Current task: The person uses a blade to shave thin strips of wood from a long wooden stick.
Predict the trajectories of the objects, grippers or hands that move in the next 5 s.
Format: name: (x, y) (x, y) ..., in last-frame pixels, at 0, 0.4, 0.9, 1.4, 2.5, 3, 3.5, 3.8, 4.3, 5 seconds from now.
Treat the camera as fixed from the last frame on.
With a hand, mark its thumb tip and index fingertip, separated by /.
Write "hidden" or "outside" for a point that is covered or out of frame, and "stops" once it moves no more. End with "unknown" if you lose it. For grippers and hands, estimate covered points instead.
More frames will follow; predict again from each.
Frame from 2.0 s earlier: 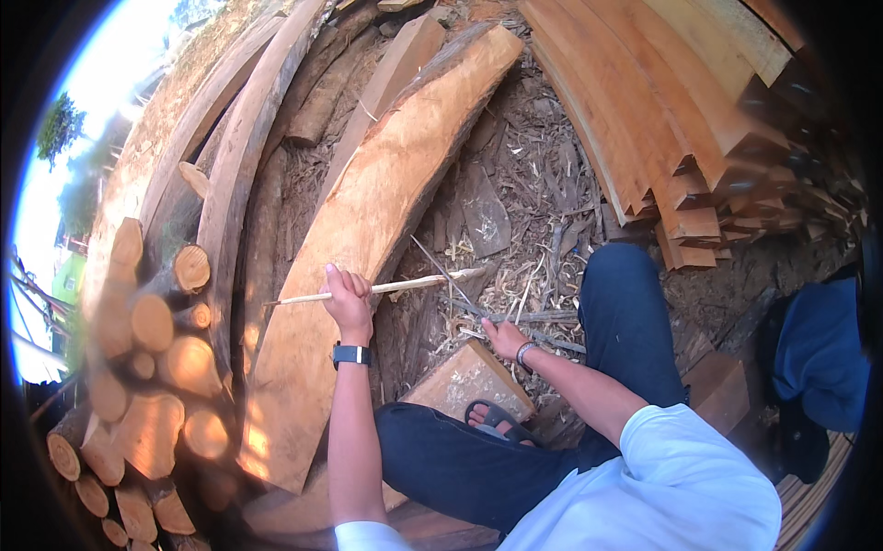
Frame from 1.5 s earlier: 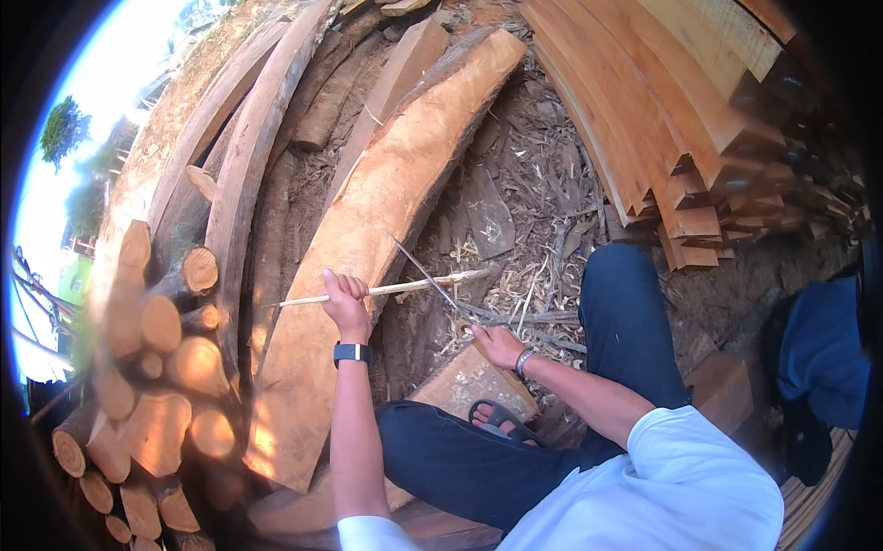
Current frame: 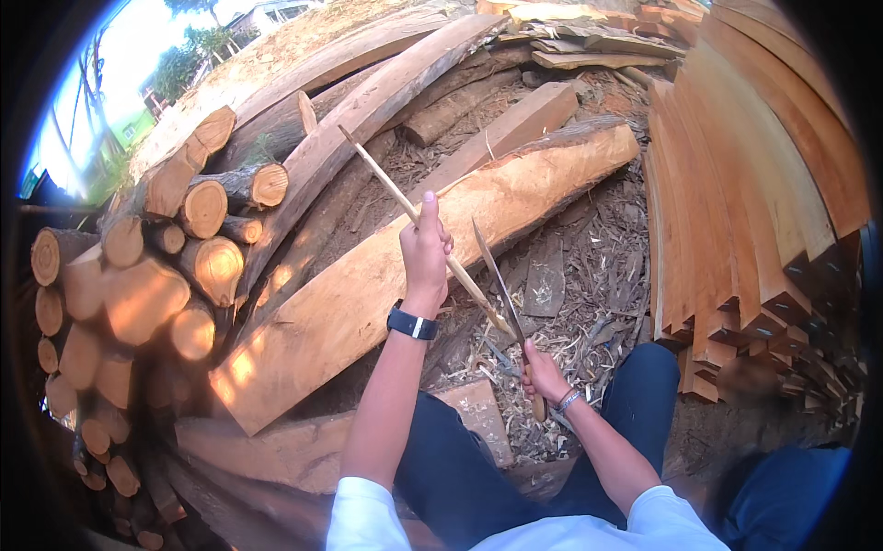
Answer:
long peeled wooden stick: (430, 234) (342, 412) (348, 456) (328, 376) (311, 357) (319, 445) (330, 439) (333, 439) (336, 435) (343, 439)
machete with wooden handle: (509, 310) (505, 327) (433, 382) (464, 345) (480, 366) (413, 420) (420, 419) (462, 406) (425, 416) (447, 417)
left hand: (417, 200)/(434, 240) (273, 416)/(323, 424) (255, 509)/(305, 498) (226, 377)/(274, 393) (277, 313)/(297, 352) (278, 429)/(308, 456) (258, 434)/(294, 461) (260, 433)/(296, 462) (261, 431)/(298, 458) (269, 437)/(306, 467)
right hand: (528, 342)/(525, 375) (523, 386)/(533, 401) (497, 430)/(512, 426) (505, 404)/(523, 405) (511, 421)/(523, 429) (480, 462)/(496, 463) (474, 462)/(492, 470) (493, 446)/(510, 457) (473, 462)/(489, 471) (485, 445)/(489, 478)

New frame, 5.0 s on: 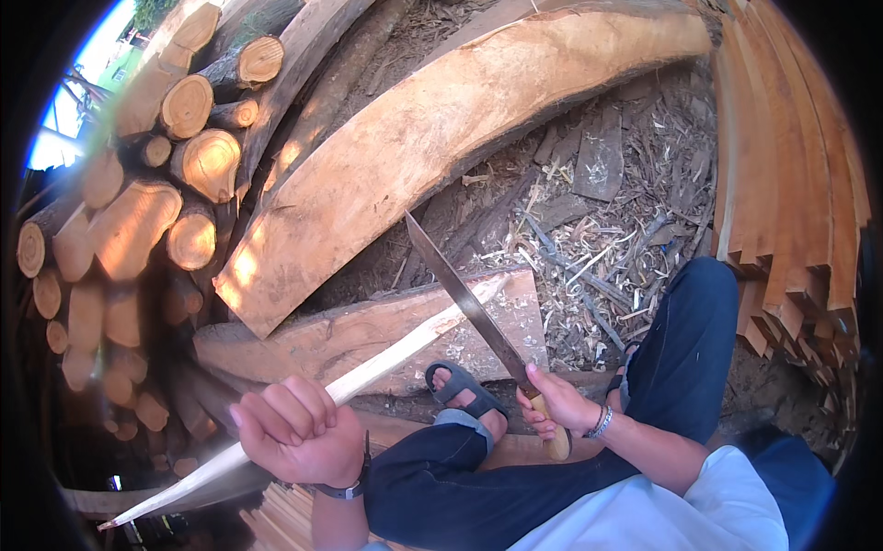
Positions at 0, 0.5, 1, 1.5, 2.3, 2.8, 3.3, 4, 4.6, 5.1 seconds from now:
machete with wooden handle: (484, 324) (467, 315) (485, 323) (465, 319) (443, 336) (460, 317) (435, 331) (444, 333) (452, 332) (469, 327)
right hand: (529, 367)/(528, 408) (518, 383)/(534, 394) (531, 370)/(535, 410) (521, 380)/(539, 388) (515, 391)/(535, 400) (523, 378)/(540, 391) (513, 393)/(528, 402) (516, 402)/(531, 413) (525, 401)/(537, 416) (527, 394)/(543, 400)

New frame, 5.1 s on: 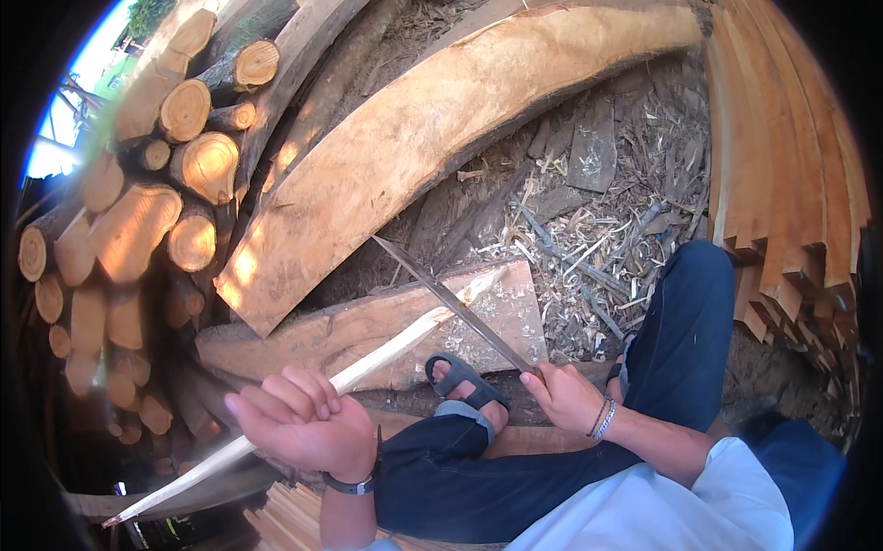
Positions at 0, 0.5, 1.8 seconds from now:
machete with wooden handle: (466, 314) (452, 316) (526, 300)
right hand: (525, 379)/(542, 385) (522, 376)/(540, 384) (556, 343)/(571, 357)

